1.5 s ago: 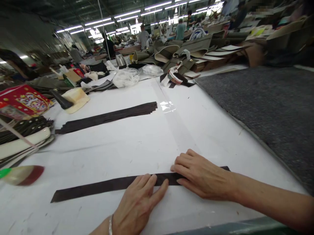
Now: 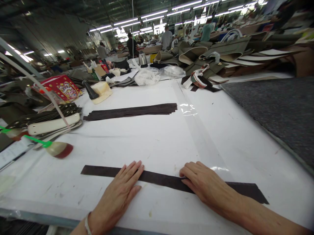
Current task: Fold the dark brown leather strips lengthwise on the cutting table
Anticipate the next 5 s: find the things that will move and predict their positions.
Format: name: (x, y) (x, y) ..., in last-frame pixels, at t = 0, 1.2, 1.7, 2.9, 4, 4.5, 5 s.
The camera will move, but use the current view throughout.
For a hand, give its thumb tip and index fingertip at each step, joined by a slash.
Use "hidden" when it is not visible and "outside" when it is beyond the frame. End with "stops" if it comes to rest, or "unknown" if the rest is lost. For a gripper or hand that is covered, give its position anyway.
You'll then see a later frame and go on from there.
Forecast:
dark brown leather strip: (164, 180) (161, 172) (161, 171) (165, 172) (164, 173) (161, 172) (158, 170)
left hand: (138, 184)/(144, 167) (152, 177)/(169, 167) (152, 179)/(171, 167) (163, 179)/(184, 175) (211, 213)/(222, 199) (209, 216)/(216, 199) (188, 190)/(206, 185)
right hand: (185, 178)/(182, 181) (188, 178)/(182, 178) (195, 183)/(189, 185) (220, 195)/(208, 187) (223, 194)/(226, 196) (213, 189)/(213, 185) (213, 186)/(216, 191)

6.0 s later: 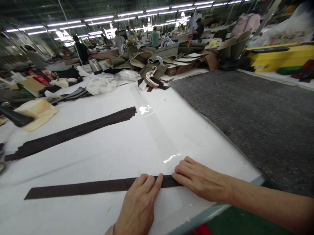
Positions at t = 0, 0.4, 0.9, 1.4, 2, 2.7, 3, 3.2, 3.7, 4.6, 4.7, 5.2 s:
left hand: (148, 193)/(165, 175) (146, 194)/(164, 173) (147, 192)/(164, 174) (147, 192)/(167, 174) (151, 191)/(173, 174) (154, 191)/(176, 174) (154, 191)/(177, 175) (155, 192)/(178, 176) (157, 192)/(179, 178) (178, 196)/(190, 180) (180, 197)/(192, 180) (167, 192)/(184, 173)
right hand: (179, 180)/(176, 181) (178, 178)/(175, 177) (184, 174)/(174, 174) (186, 179)/(177, 175) (190, 178)/(184, 177) (197, 179)/(191, 179) (200, 179)/(193, 177) (201, 178)/(194, 177) (203, 179)/(192, 172) (195, 168)/(197, 174) (195, 169)/(197, 172) (194, 173)/(190, 175)

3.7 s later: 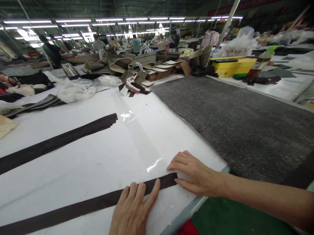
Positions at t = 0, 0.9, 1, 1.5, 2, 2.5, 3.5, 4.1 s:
dark brown leather strip: (87, 206) (88, 206) (88, 207) (88, 206) (91, 204) (93, 203) (85, 208) (89, 208)
left hand: (138, 202)/(159, 181) (159, 200)/(169, 181) (160, 201)/(171, 181) (147, 199)/(163, 176) (151, 195)/(164, 175) (154, 195)/(169, 174) (149, 199)/(162, 175) (116, 208)/(125, 187)
right hand: (179, 178)/(169, 173) (172, 169)/(175, 174) (173, 170)/(174, 173) (172, 174)/(169, 176) (177, 174)/(169, 176) (182, 179)/(171, 174) (185, 179)/(167, 170) (186, 187)/(163, 178)

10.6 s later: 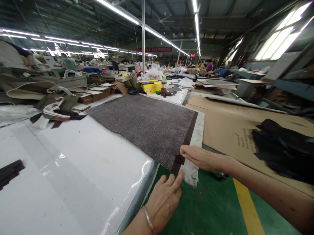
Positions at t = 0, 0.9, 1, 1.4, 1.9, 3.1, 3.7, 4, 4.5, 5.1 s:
dark brown leather strip: (190, 131) (257, 73) (247, 80) (189, 123) outside outside outside hidden hidden hidden
left hand: (177, 192)/(179, 186) (168, 193)/(172, 192) (169, 194)/(173, 194) (94, 179)/(109, 179) unknown
right hand: (184, 154)/(186, 159) (300, 38)/(291, 72) unknown

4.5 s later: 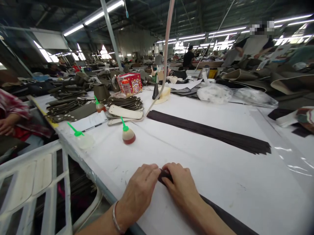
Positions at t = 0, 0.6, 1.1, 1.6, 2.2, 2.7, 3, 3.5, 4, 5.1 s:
dark brown leather strip: (216, 209) (212, 206) (213, 206) (213, 207) (213, 206) (213, 207) (212, 204) (219, 207) (229, 210) (241, 221)
left hand: (156, 180)/(163, 172) (156, 186)/(162, 178) (155, 185)/(161, 178) (155, 187)/(161, 178) (153, 185)/(160, 176) (149, 184)/(157, 178) (147, 182)/(156, 177) (156, 177)/(165, 174) (156, 178)/(167, 175) (159, 182)/(175, 180)
right hand: (168, 177)/(164, 173) (170, 176)/(164, 174) (170, 175)/(162, 173) (168, 180)/(160, 174) (169, 180)/(160, 171) (169, 180)/(159, 173) (168, 182)/(158, 172) (172, 177)/(167, 174) (179, 184)/(177, 187) (193, 194)/(186, 192)

